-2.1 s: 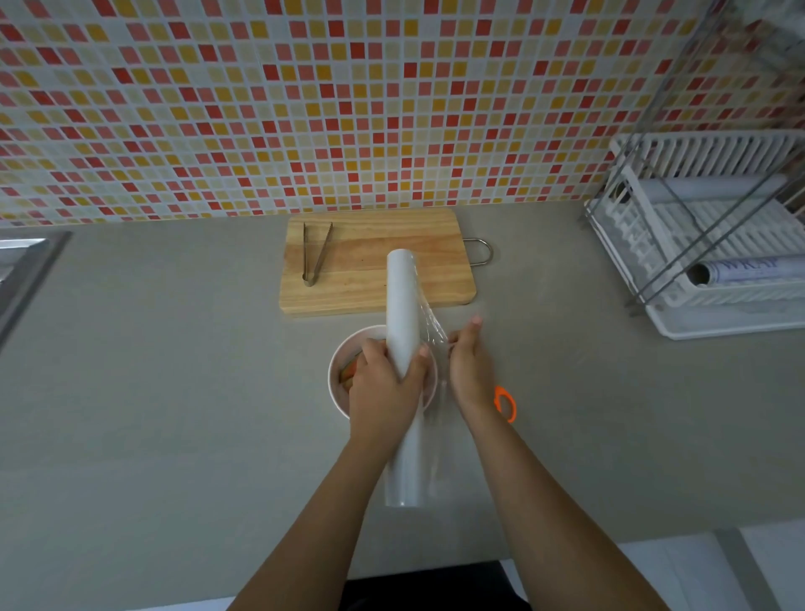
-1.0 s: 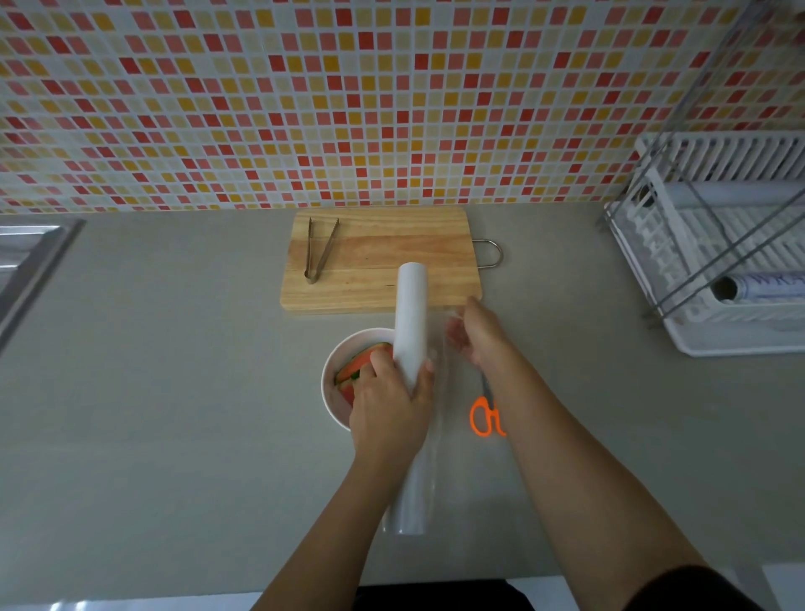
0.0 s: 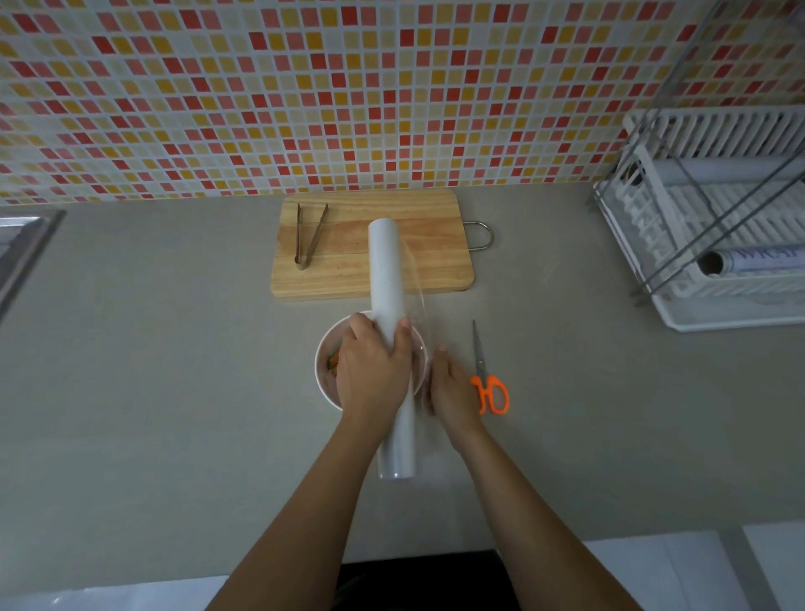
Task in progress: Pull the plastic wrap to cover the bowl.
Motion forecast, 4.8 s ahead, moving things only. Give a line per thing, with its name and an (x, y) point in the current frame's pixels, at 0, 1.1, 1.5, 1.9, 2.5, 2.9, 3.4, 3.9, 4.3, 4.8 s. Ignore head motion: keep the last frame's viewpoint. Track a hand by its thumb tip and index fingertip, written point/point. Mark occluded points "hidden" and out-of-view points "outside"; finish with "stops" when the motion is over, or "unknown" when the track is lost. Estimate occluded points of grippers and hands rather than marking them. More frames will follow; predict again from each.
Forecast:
white roll of plastic wrap: (391, 344) (398, 343) (397, 348) (390, 345) (399, 368) (393, 373) (394, 376) (393, 374) (387, 371) (355, 377)
left hand: (401, 316)/(376, 332) (403, 314)/(380, 328) (403, 320)/(382, 338) (388, 316)/(380, 344) (404, 341)/(381, 341) (398, 346)/(380, 348) (403, 348)/(382, 352) (396, 344)/(389, 355) (415, 356)/(375, 341) (351, 340)/(354, 347)
right hand: (446, 344)/(422, 383) (441, 375)/(424, 387) (425, 327)/(412, 343) (429, 314)/(416, 330) (463, 265)/(425, 280) (463, 292)/(446, 301) (454, 329)/(434, 352) (443, 332)/(434, 354) (434, 331)/(430, 352) (435, 330)/(432, 351)

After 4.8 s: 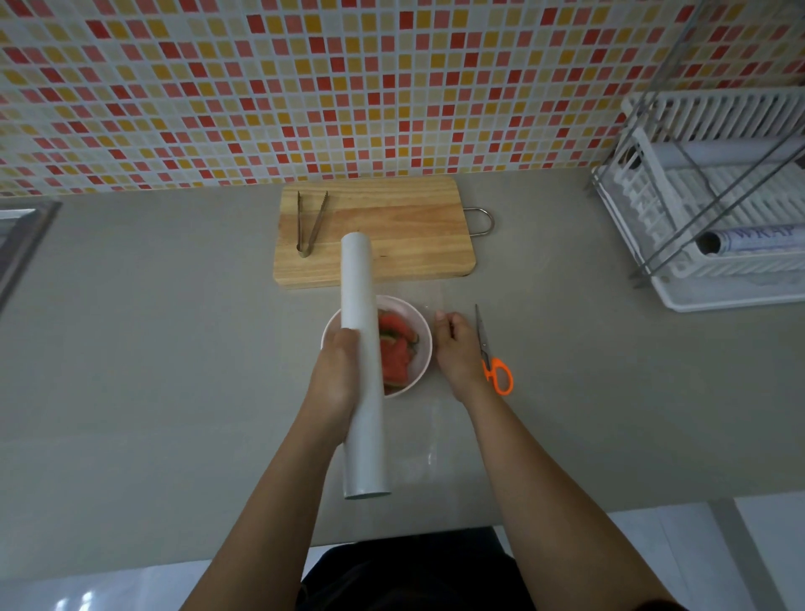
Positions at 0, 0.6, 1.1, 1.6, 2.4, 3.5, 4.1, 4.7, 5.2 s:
white roll of plastic wrap: (362, 359) (332, 359) (302, 353) (293, 364) (284, 367) (306, 369) stops
left hand: (359, 322)/(360, 330) (354, 334)/(330, 333) (307, 326)/(304, 338) (297, 344)/(302, 359) (287, 347)/(293, 359) (306, 352)/(309, 360) stops
right hand: (438, 314)/(436, 334) (439, 313)/(434, 331) (443, 312)/(439, 333) (440, 314)/(429, 334) (436, 309)/(427, 328) (426, 295)/(404, 333) (424, 278)/(397, 318) (408, 266)/(397, 316) (430, 277)/(401, 327)

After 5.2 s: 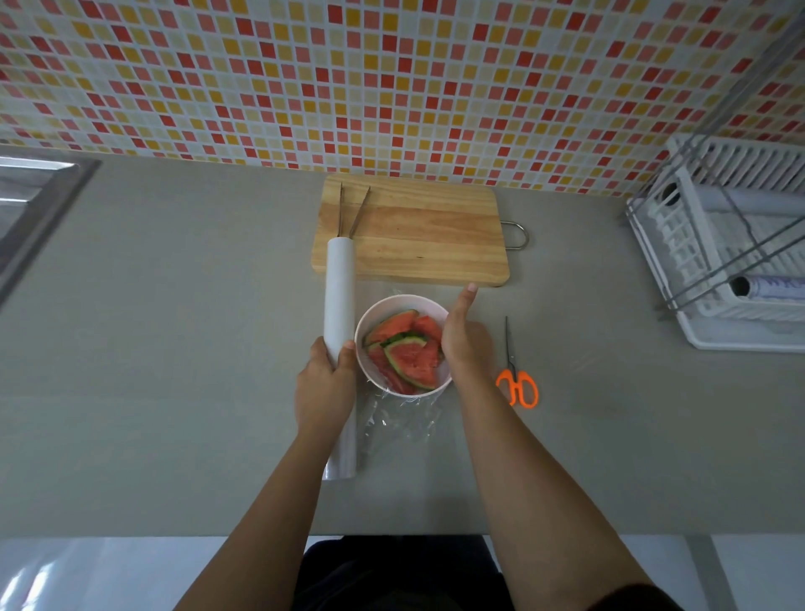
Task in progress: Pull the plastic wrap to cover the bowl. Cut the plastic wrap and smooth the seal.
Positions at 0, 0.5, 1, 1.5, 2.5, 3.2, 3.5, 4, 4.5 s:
white roll of plastic wrap: (340, 354) (315, 353) (315, 356) (311, 356) (314, 360) (311, 364) (309, 361) stops
orange-handled scissors: (512, 368) (512, 368) (512, 368) (512, 368) (510, 371) (470, 339) (395, 366) (344, 547) (328, 505)
left hand: (344, 342)/(341, 352) (329, 345)/(305, 353) (336, 380)/(311, 362) (324, 375)/(308, 376) (331, 410)/(304, 396) (305, 423)/(301, 414) (308, 426)/(300, 409) (300, 425)/(301, 418) (304, 430)/(305, 418)
right hand: (477, 283)/(438, 329) (459, 309)/(442, 325) (456, 306)/(449, 332) (447, 298)/(440, 324) (512, 353)/(514, 346) (463, 350)/(463, 329) (380, 402)/(392, 368) (327, 580)/(335, 577) (311, 522)/(312, 535)

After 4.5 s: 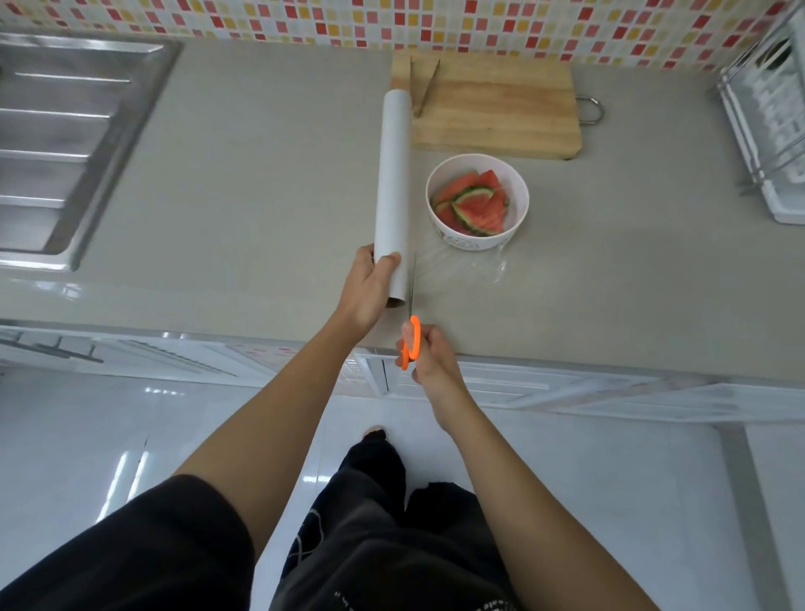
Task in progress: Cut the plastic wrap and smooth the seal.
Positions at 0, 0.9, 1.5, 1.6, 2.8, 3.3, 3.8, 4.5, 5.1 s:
white roll of plastic wrap: (392, 195) (391, 193) (390, 198) (390, 200) (382, 199) (371, 196) (354, 193) (333, 194) (331, 193)
orange-handled scissors: (413, 317) (410, 263) (405, 213) (404, 211) (391, 190) (385, 167) (381, 143) (366, 111) (360, 119)
left hand: (394, 252)/(390, 252) (379, 244)/(391, 257) (374, 250)/(385, 255) (372, 251)/(383, 255) (373, 177)/(383, 202) (358, 170)/(368, 198) (346, 166)/(357, 190) (324, 164)/(336, 191) (321, 162)/(328, 194)
right hand: (402, 322)/(402, 333) (403, 272)/(404, 277) (396, 223)/(394, 239) (396, 220)/(398, 233) (387, 207)/(385, 222) (383, 178)/(381, 198) (382, 156)/(379, 180) (374, 128)/(364, 165) (368, 129)/(358, 171)

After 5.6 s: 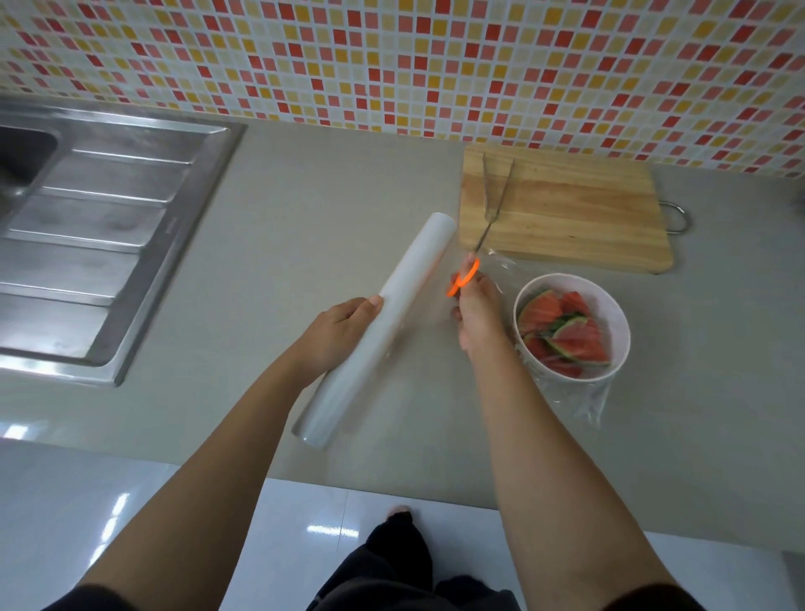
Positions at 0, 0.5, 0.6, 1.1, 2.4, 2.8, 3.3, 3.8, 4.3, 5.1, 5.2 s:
white roll of plastic wrap: (380, 326) (365, 328) (367, 324) (365, 330) stops
orange-handled scissors: (475, 257) (417, 335) (416, 336) (419, 340) (465, 324) stops
clear sheet of plastic wrap: (566, 333) (566, 333) (566, 333) (566, 333) (567, 335) (563, 335) (559, 330) (563, 331) (559, 333) (549, 339) (546, 340)
left hand: (374, 295)/(381, 319) (368, 307)/(355, 317) (371, 307)/(357, 317) (368, 307)/(341, 312) (518, 256)/(537, 299) (518, 266)/(520, 297) (507, 247)/(499, 287) (519, 257)/(511, 285) (510, 263)/(504, 290) (509, 302)/(510, 290) (509, 302)/(509, 290)
right hand: (465, 252)/(449, 275) (414, 343)/(426, 341) (413, 344)/(426, 341) (411, 342)/(425, 335) (632, 259)/(592, 303) (619, 276)/(604, 294) (616, 267)/(588, 297) (619, 267)/(600, 284) (609, 272)/(591, 276) (620, 311)/(604, 279) (632, 312)/(622, 296)

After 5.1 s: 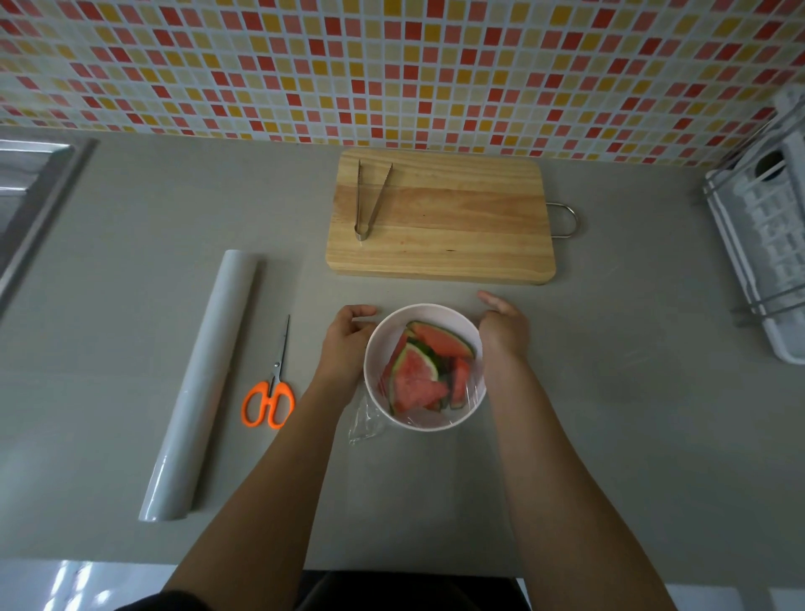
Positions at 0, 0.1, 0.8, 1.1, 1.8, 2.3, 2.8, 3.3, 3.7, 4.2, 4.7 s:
bowl of watermelon slices: (425, 367) (425, 367) (425, 367) (425, 367) (425, 367) (430, 367) (430, 362) (432, 372) (417, 370) (417, 350) (413, 354)
clear sheet of plastic wrap: (423, 367) (422, 366) (424, 366) (424, 366) (424, 368) (430, 367) (430, 362) (432, 372) (417, 371) (417, 350) (413, 355)
left hand: (377, 329)/(377, 317) (377, 329)/(377, 317) (380, 326)/(390, 323) (368, 325)/(392, 324) (346, 320)/(367, 302) (359, 327)/(397, 325) (348, 323)/(372, 345) (354, 338)/(387, 381) (338, 347)/(365, 372) (338, 318)/(373, 353) (333, 326)/(369, 361)
right hand: (496, 331)/(484, 295) (510, 330)/(505, 311) (508, 296)/(444, 302) (508, 295)/(441, 319) (516, 326)/(471, 305) (509, 321)/(446, 321) (507, 314)/(446, 329) (515, 316)/(453, 338) (499, 302)/(444, 337) (493, 302)/(429, 318) (511, 317)/(490, 338)

